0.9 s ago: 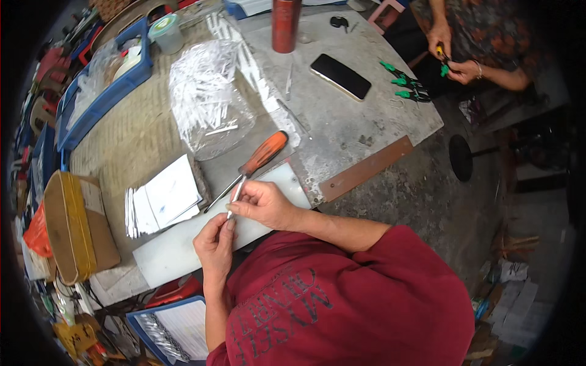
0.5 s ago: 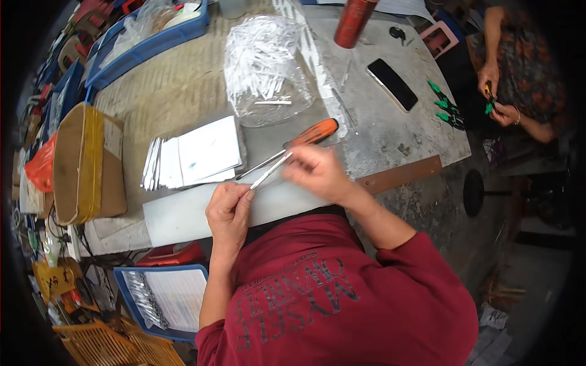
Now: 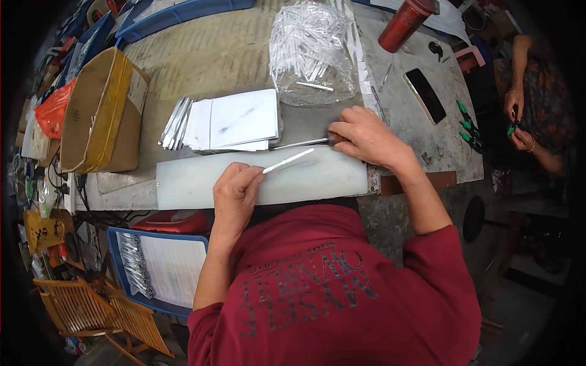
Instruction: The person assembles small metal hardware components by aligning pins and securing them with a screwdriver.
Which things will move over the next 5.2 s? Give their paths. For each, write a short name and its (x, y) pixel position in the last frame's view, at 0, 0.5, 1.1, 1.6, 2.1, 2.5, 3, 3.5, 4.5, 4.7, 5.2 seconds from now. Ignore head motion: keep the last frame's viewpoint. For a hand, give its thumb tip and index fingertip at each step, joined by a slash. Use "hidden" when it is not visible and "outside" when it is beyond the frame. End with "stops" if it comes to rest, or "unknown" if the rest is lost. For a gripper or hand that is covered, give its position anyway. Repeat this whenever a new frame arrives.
orange-handled screwdriver: (331, 139) (381, 115) (351, 131) (350, 118) (365, 126) (319, 80) (264, 65) (246, 74) (223, 59) (220, 96) (224, 91)
thin metal pin with white sleeve: (285, 162) (288, 164) (288, 165) (288, 165) (233, 120) (243, 117) (241, 120) (240, 121) (240, 120) (228, 120) (202, 121)
left hand: (261, 174)/(260, 169) (265, 174)/(264, 171) (266, 174)/(265, 173) (264, 173)/(263, 173) (210, 135)/(209, 133) (219, 130)/(218, 128) (220, 131)/(219, 129) (222, 131)/(220, 130) (220, 132)/(219, 130) (223, 130)/(222, 127) (224, 129)/(222, 127)
right hand: (342, 143)/(337, 130) (372, 130)/(367, 107) (300, 135)/(313, 132) (315, 115)/(333, 119) (344, 118)/(357, 123) (291, 77)/(307, 85) (236, 72)/(248, 74) (219, 86)/(229, 84) (178, 88)/(193, 83) (195, 109)/(201, 106) (195, 109)/(209, 103)

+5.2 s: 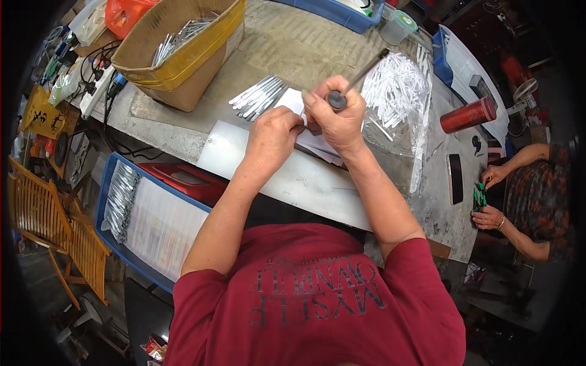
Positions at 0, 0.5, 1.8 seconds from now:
orange-handled screwdriver: (337, 100) (395, 154) (372, 173)
thin metal pin with white sleeve: (283, 108) (259, 96) hidden
left hand: (300, 127)/(299, 124) (240, 104)/(240, 100) (159, 38)/(159, 35)
right hand: (304, 98)/(316, 100) (384, 160)/(383, 144) (371, 183)/(366, 163)

